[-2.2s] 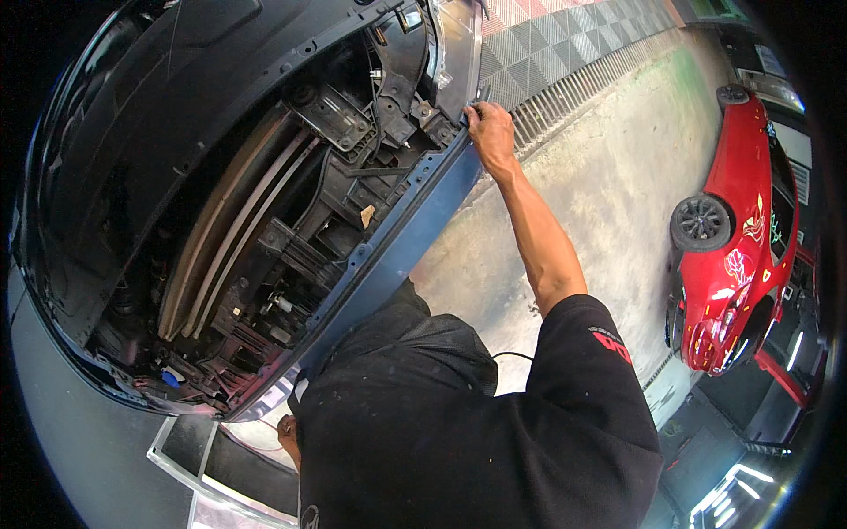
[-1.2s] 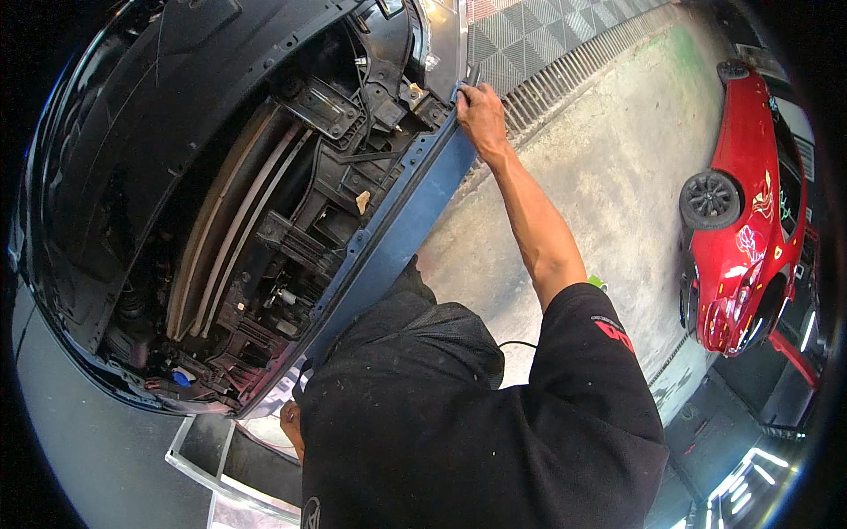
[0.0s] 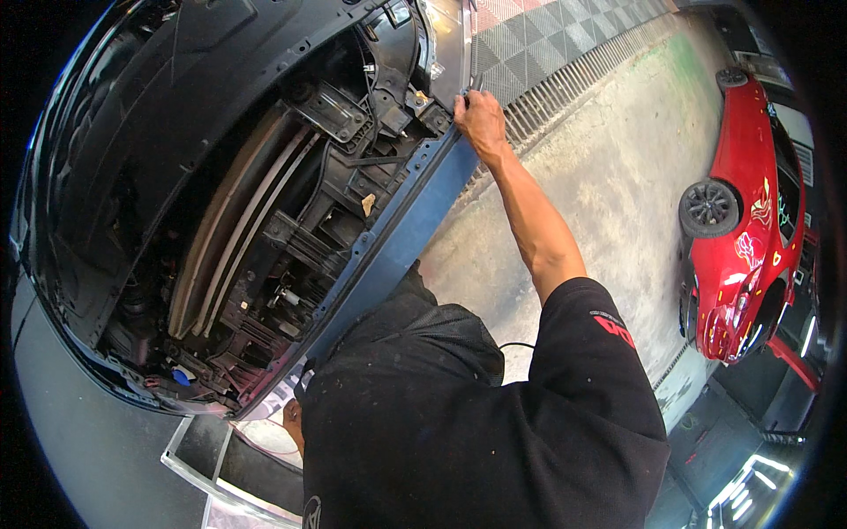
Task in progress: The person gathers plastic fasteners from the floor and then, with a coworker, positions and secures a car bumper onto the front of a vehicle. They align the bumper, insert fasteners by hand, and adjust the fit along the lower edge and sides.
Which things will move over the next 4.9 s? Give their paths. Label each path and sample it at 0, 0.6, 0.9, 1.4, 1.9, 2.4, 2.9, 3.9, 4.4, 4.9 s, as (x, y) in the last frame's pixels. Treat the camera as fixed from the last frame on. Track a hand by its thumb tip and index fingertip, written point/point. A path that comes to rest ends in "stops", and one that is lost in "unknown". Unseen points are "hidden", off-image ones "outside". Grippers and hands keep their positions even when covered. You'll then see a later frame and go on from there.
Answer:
blue front car bumper: (375, 268) (375, 268) (376, 268) (374, 268) (374, 266) (374, 266) (369, 285) (363, 306) (351, 303) (339, 307)
left hand: (294, 404)/(294, 402) (295, 402)/(295, 400) (298, 402)/(298, 400) (298, 400)/(298, 398) (295, 399)/(296, 397) (296, 399)/(297, 396) (276, 394)/(297, 388) (284, 390)/(305, 369) (279, 389)/(298, 370) (259, 406)/(273, 391)
right hand: (458, 98)/(469, 101) (458, 97)/(468, 100) (459, 97)/(468, 97) (460, 98)/(468, 96) (459, 95)/(468, 97) (458, 93)/(470, 95) (439, 190)/(449, 190) (416, 220)/(408, 220) (387, 251)/(403, 237) (376, 262)/(395, 250)

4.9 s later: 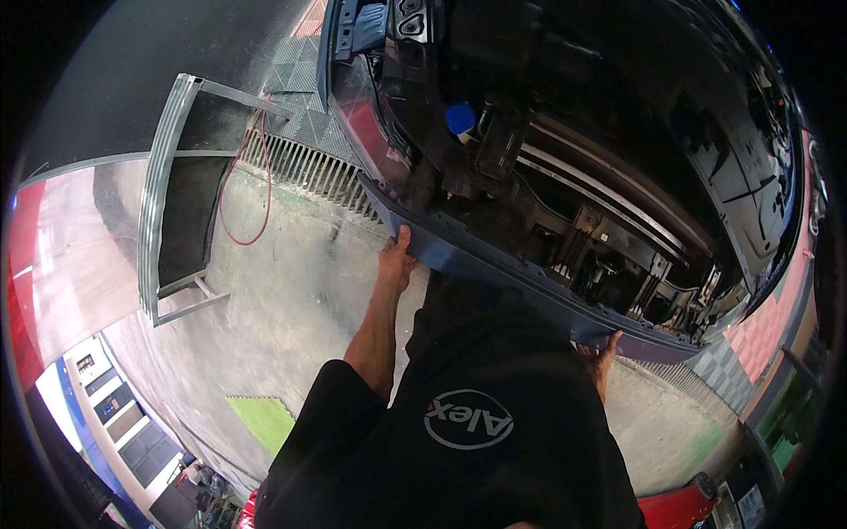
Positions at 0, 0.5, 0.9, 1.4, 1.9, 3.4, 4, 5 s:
blue front car bumper: (523, 284) (523, 285) (528, 285) (552, 287) (552, 287) (523, 280) (520, 278) (504, 280)
left hand: (403, 226)/(407, 232) (411, 225)/(410, 230) (405, 223)/(409, 225) (394, 207)/(391, 206) (385, 196)/(383, 197) (401, 215)/(398, 210) (394, 190)/(396, 195) (393, 193)/(395, 193)
right hand: (623, 333)/(606, 330) (627, 332)/(609, 328) (602, 328)/(595, 321) (531, 345)/(527, 336) (492, 385)/(486, 383) (555, 332)/(554, 335) (545, 289)/(533, 293) (542, 293)/(535, 298)

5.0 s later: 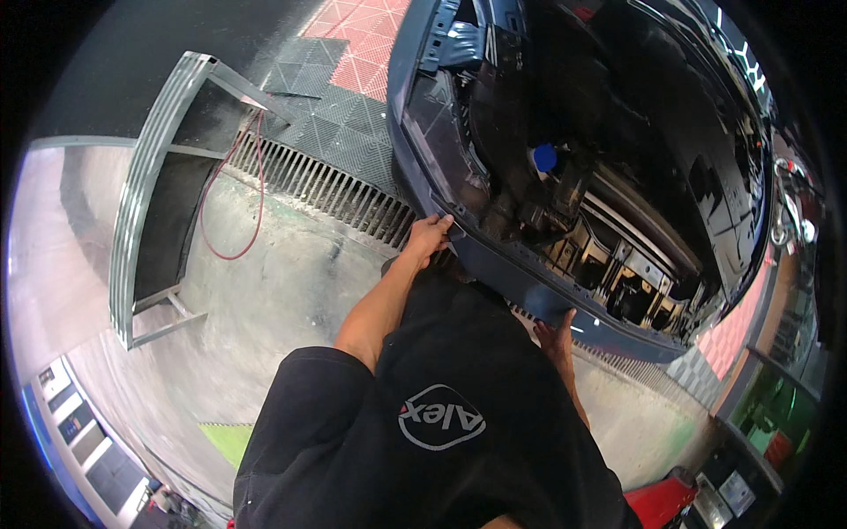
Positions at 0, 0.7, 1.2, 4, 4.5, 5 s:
blue front car bumper: (549, 300) (564, 290) stops
left hand: (452, 216)/(443, 216) (350, 212)/(351, 209) (263, 233)/(267, 236) (301, 211)/(312, 207) (282, 192)/(294, 187) (317, 162)/(330, 153)
right hand: (577, 310)/(559, 315) (474, 296)/(487, 297) (383, 142)/(398, 109) unknown

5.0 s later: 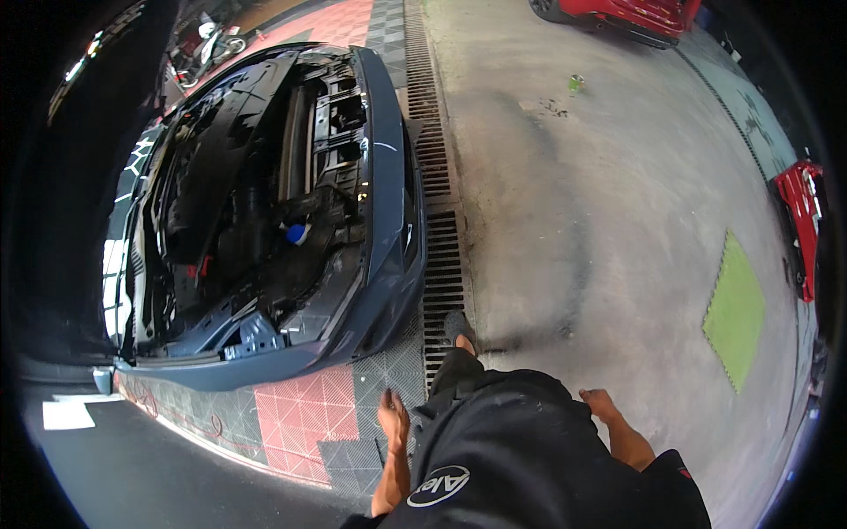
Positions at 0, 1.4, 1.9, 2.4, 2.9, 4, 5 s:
blue front car bumper: (393, 165) (393, 165) (393, 165) (388, 126) (386, 98) (372, 63) (372, 63)
left hand: (394, 395)/(385, 390) (411, 158)/(385, 149) (401, 91)/(380, 83) (367, 59)/(353, 61) (364, 59)/(357, 66) (360, 63)/(354, 71) (348, 52)/(354, 63)
right hand: (575, 397)/(580, 401) (562, 120)/(566, 128) (485, 77)/(494, 85) (372, 52)/(378, 60) (359, 63)/(366, 72) (397, 37)/(403, 44) (453, 14)/(458, 19)

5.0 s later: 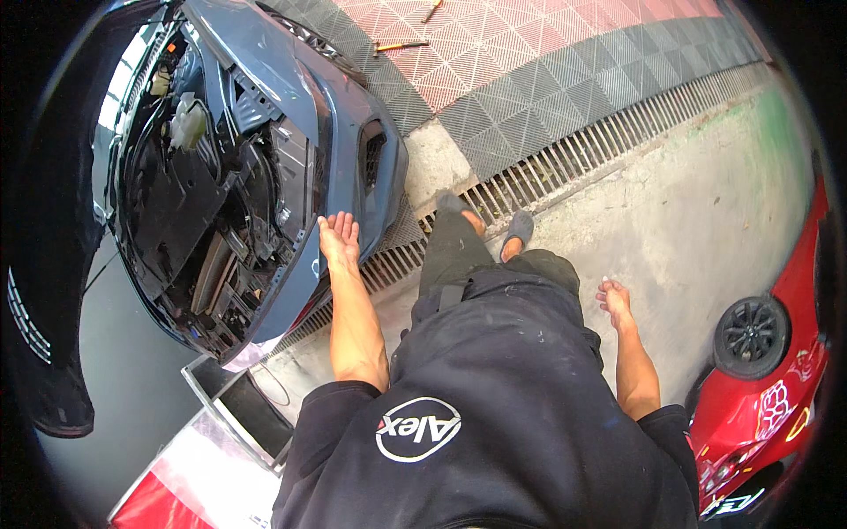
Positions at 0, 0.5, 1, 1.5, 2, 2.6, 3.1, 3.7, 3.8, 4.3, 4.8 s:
left hand: (316, 218)/(332, 216) (305, 206)/(333, 194) (310, 192)/(339, 181) (342, 197)/(369, 195) (442, 179)/(470, 188) (477, 169)/(494, 178) (556, 248)/(563, 239) (541, 233)/(549, 225) (532, 259)/(541, 251) (424, 403)/(431, 393) (366, 433)/(372, 429)
right hand: (604, 279)/(602, 281) (600, 211)/(600, 218) (440, 39)/(455, 50) (318, 91)/(321, 85) (306, 89)/(322, 83) (316, 93)/(325, 79) (323, 79)/(331, 81) (379, 256)/(382, 247) (371, 293)/(375, 283) (322, 387)/(322, 378) (277, 368)/(278, 354)

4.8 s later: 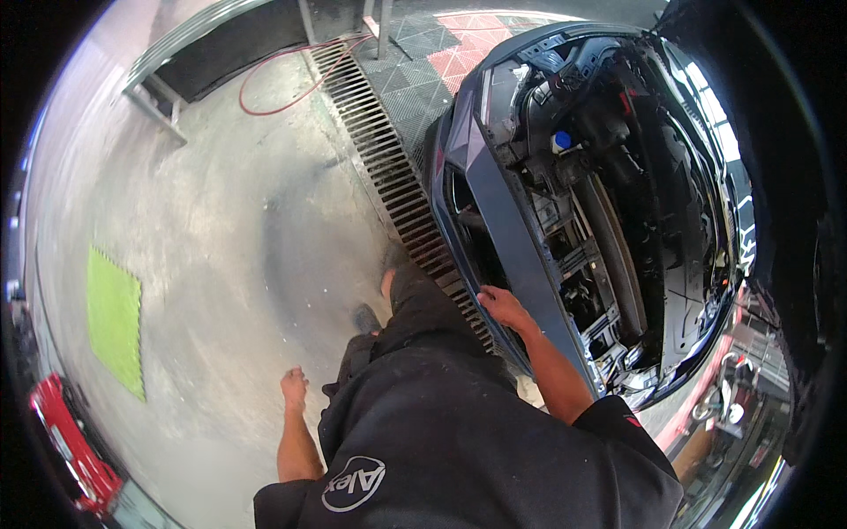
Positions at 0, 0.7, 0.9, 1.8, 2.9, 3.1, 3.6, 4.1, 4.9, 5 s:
left hand: (298, 366)/(303, 370) (434, 84)/(427, 91) (466, 69)/(457, 78) (523, 55)/(511, 61) (518, 49)/(509, 56) (520, 49)/(510, 56) (500, 58)/(492, 64) (441, 101)/(424, 104) (476, 287)/(468, 287) (513, 333)/(505, 332)
right hand: (479, 295)/(484, 287) (481, 181)/(475, 205) (476, 174)/(466, 201) (434, 141)/(418, 169) (392, 129)/(375, 152) (378, 122)/(364, 146) (341, 144)/(329, 157) (267, 194)/(264, 203) (240, 221)/(238, 217) (247, 258)/(245, 251)

